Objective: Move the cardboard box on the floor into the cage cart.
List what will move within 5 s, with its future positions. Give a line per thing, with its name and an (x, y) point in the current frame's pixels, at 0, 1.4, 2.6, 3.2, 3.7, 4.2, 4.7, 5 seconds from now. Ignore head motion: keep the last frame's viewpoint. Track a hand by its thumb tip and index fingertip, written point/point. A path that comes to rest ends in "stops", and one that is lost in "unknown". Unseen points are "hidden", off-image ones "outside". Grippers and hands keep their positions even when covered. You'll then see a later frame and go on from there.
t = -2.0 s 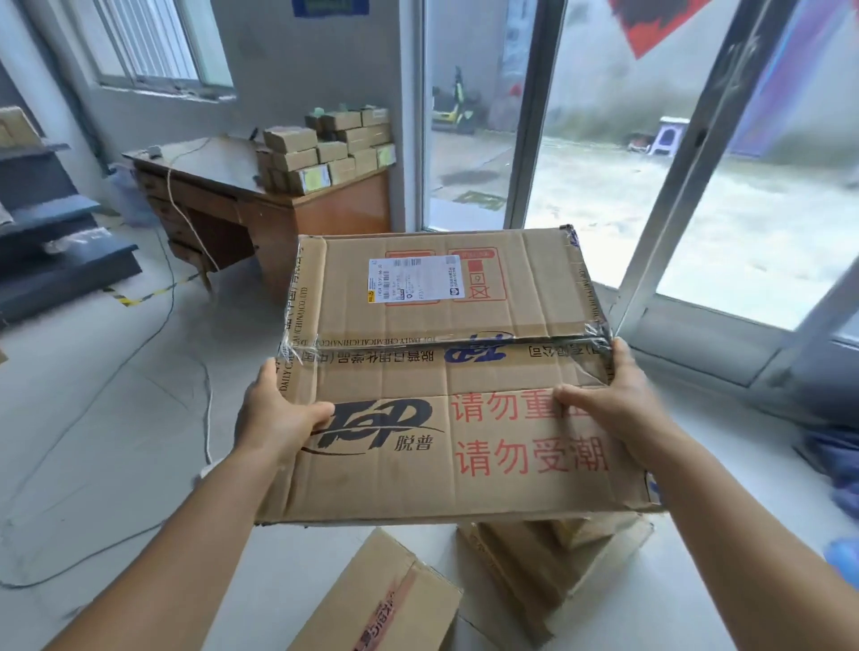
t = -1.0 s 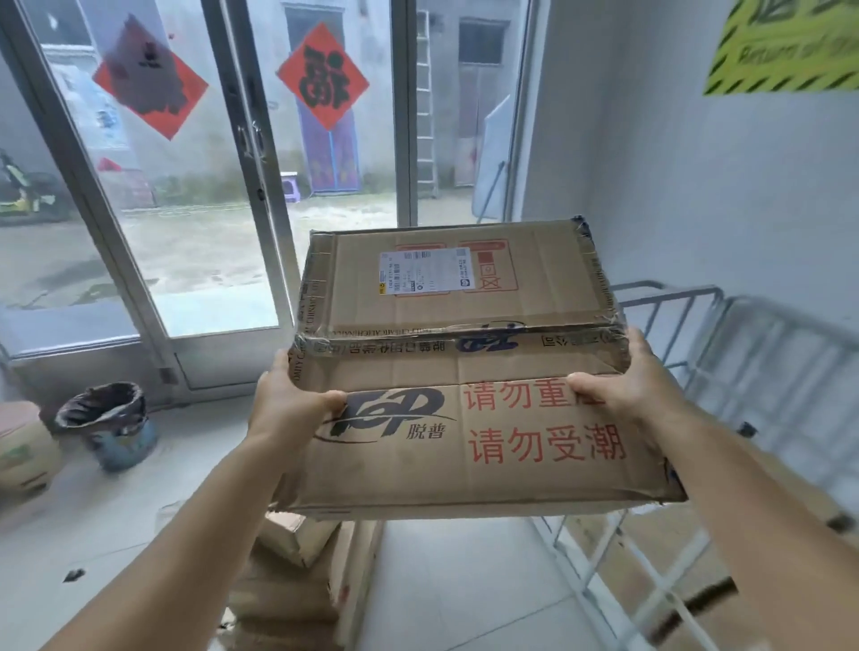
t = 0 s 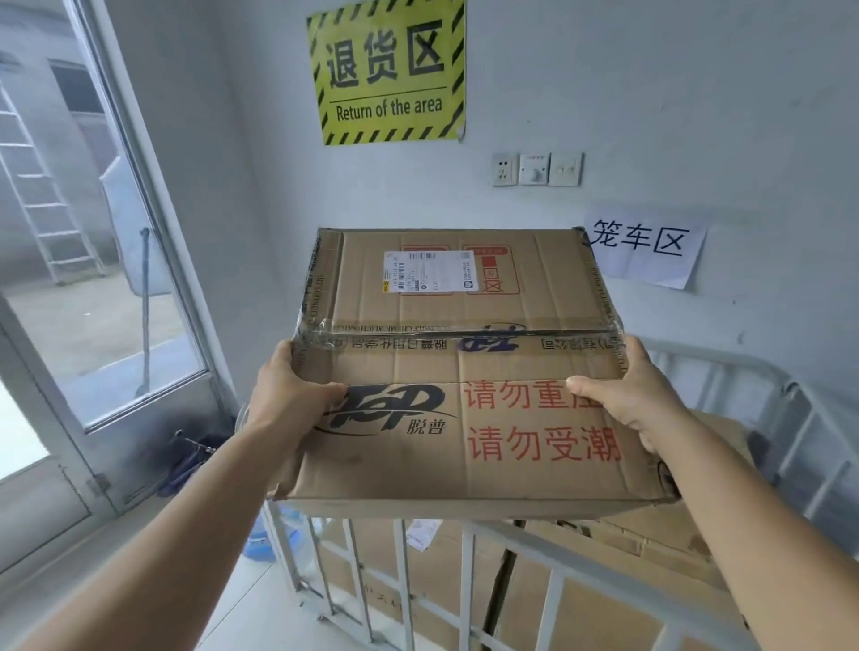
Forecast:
TOP-logo cardboard box with red lettering: (463, 362) (451, 374) (466, 411) (463, 401) (451, 393) stops
left hand: (349, 387)/(316, 351) (399, 368)/(392, 355) (422, 410)/(414, 397) (420, 413)/(413, 396) (412, 390)/(412, 369) (359, 374)/(348, 349) (251, 433)/(216, 407) (128, 578)/(63, 564)
right hand: (563, 378)/(617, 336) (495, 389)/(537, 385) (496, 432)/(527, 424) (485, 424)/(513, 413) (443, 398)/(456, 372) (383, 380)/(387, 345) (279, 423)/(267, 378) (162, 531)/(129, 478)

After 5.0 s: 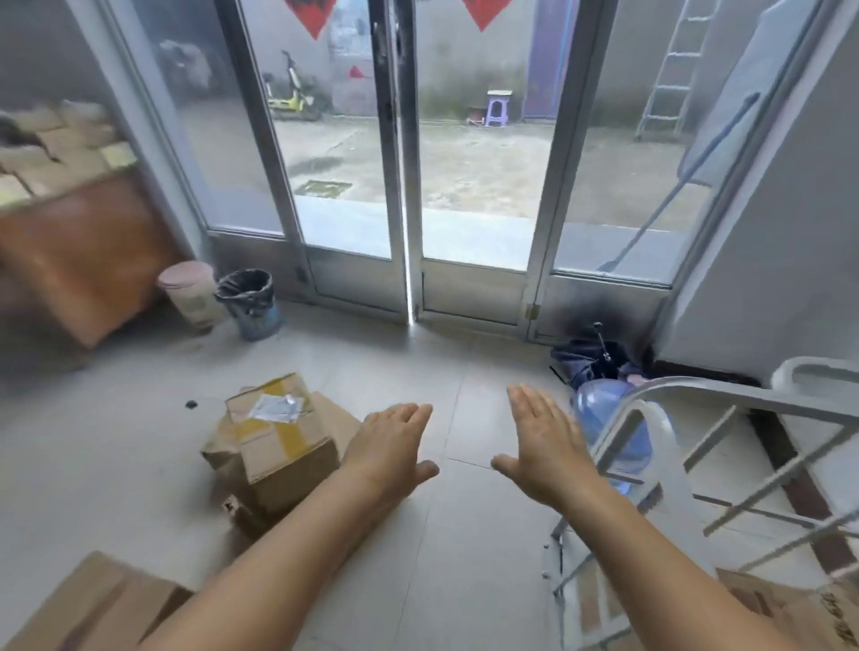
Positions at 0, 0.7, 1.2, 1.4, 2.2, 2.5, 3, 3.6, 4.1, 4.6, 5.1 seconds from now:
small cardboard box with yellow tape: (279, 436) (279, 436) (278, 419) (283, 425) (185, 553) (211, 626) outside outside outside outside hidden
plain brown cardboard box with clear tape: (336, 430) (336, 430) (336, 430) (336, 430) (336, 430) (336, 430) (336, 430) (336, 430) (336, 430) (295, 451) (248, 559)
left hand: (443, 455)/(433, 394) (200, 471)/(179, 439) (255, 440)/(224, 437) (255, 453)/(224, 456) (175, 613)/(139, 634) outside outside outside (271, 513)/(242, 519) (275, 515)/(243, 523) (226, 642)/outside
right hand: (489, 447)/(511, 375) (269, 445)/(293, 395) (300, 424)/(318, 400) (304, 439)/(319, 416) (230, 543)/(228, 500) (259, 591)/(244, 555) (284, 637)/(261, 612) (253, 631)/(245, 595) (307, 475)/(310, 444) (345, 446)/(352, 430) (297, 527)/(305, 496)

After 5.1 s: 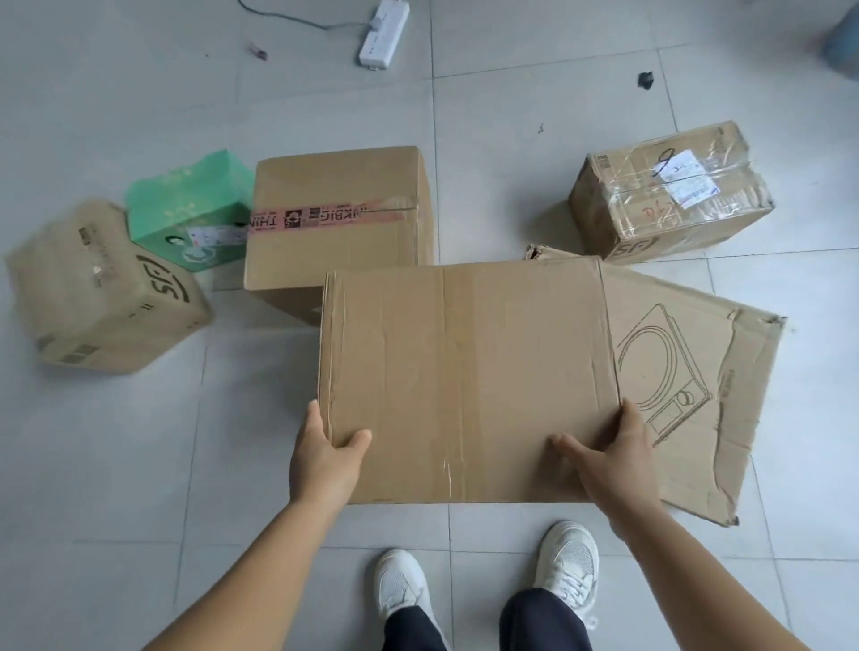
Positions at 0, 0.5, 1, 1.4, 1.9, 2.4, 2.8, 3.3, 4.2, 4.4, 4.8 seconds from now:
plain brown cardboard box with clear tape: (470, 383) (378, 354) (350, 340) (350, 340) (350, 340) (350, 340) (350, 340) (350, 340) hidden hidden hidden
flat induction cooker box with red stripe: (678, 376) (678, 376) (678, 376) (678, 376) (678, 376) (630, 384) (641, 384) (824, 357) hidden hidden hidden
left hand: (364, 428)/(317, 396) (268, 409)/(217, 388) (386, 403)/(344, 347) (598, 393)/(574, 320) (587, 360)/(562, 310) (534, 364)/(496, 312) (545, 361)/(509, 305) (664, 315)/(609, 228) unknown
right hand: (548, 439)/(607, 407) (431, 391)/(499, 352) (485, 399)/(548, 343) (693, 418)/(751, 371) (741, 419)/(797, 390) (690, 428)/(766, 400) (705, 431)/(768, 417) outside unknown

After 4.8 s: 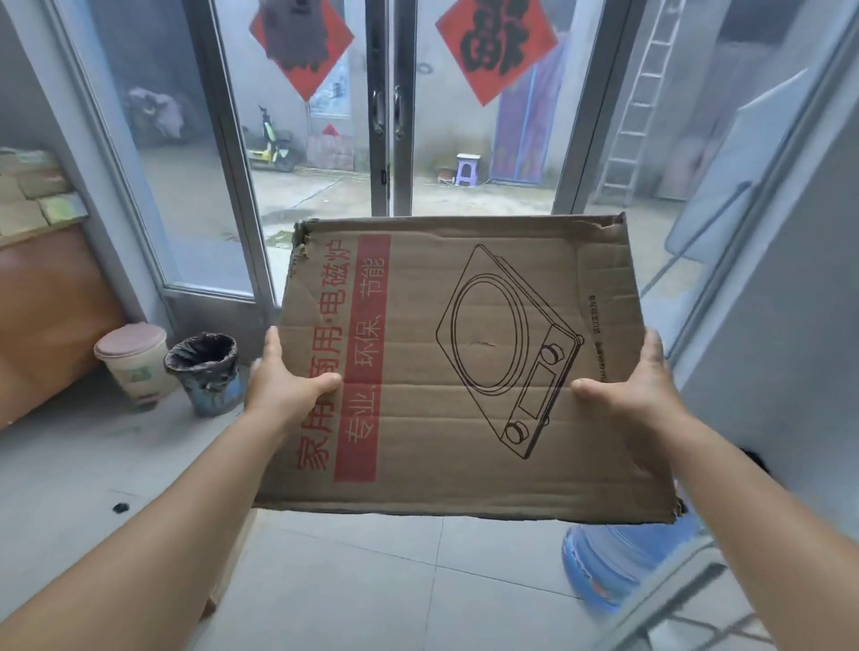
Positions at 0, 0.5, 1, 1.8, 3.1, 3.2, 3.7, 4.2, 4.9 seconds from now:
flat induction cooker box with red stripe: (463, 365) (695, 418) outside hidden outside outside outside outside hidden
left hand: (344, 375)/(286, 332) (486, 379)/(449, 311) (810, 572)/(722, 419) unknown
right hand: (572, 382)/(648, 325) outside unknown

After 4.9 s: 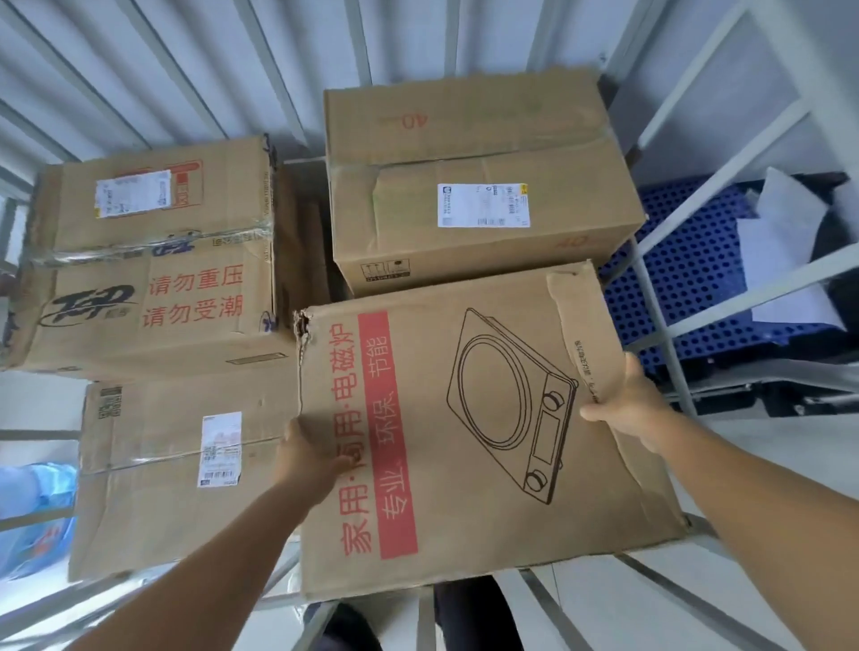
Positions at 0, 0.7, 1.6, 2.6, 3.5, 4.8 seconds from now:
flat induction cooker box with red stripe: (472, 423) (515, 424) (517, 401) (510, 457) stops
left hand: (353, 465)/(315, 428) (411, 464)/(376, 432) (426, 438)/(382, 387) (580, 522)/(612, 388) unknown
right hand: (581, 415)/(617, 363) (615, 427)/(648, 382) (602, 403)/(654, 351) (725, 576)/outside unknown

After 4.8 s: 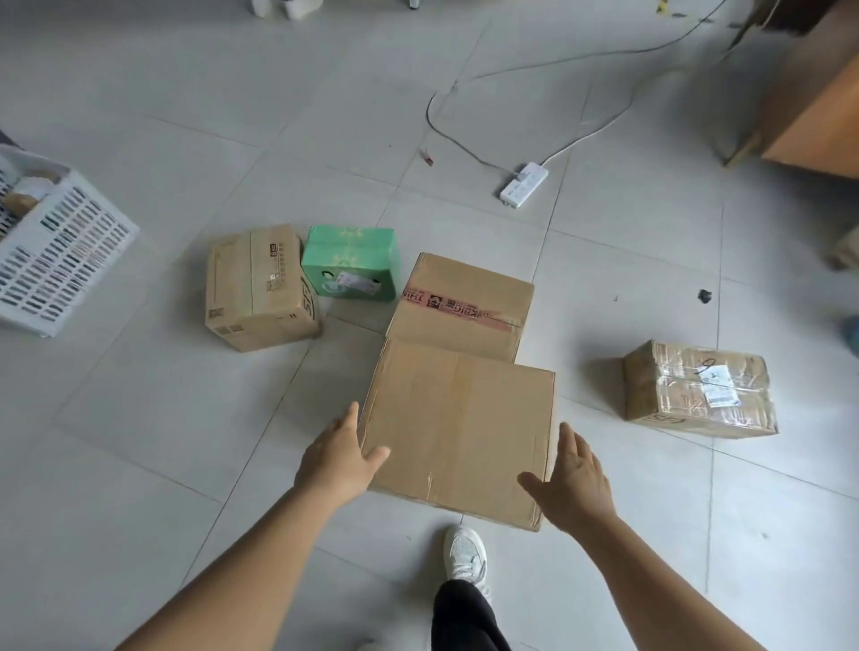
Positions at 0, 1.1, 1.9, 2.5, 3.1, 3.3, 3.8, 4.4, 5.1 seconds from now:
plain brown cardboard box with clear tape: (459, 432) (450, 432) (103, 429) hidden hidden hidden hidden hidden outside
left hand: (385, 439)/(350, 393) (378, 442)/(340, 398) outside unknown
right hand: (519, 470)/(566, 420) (505, 465)/(558, 420) (270, 389)/(346, 257) unknown

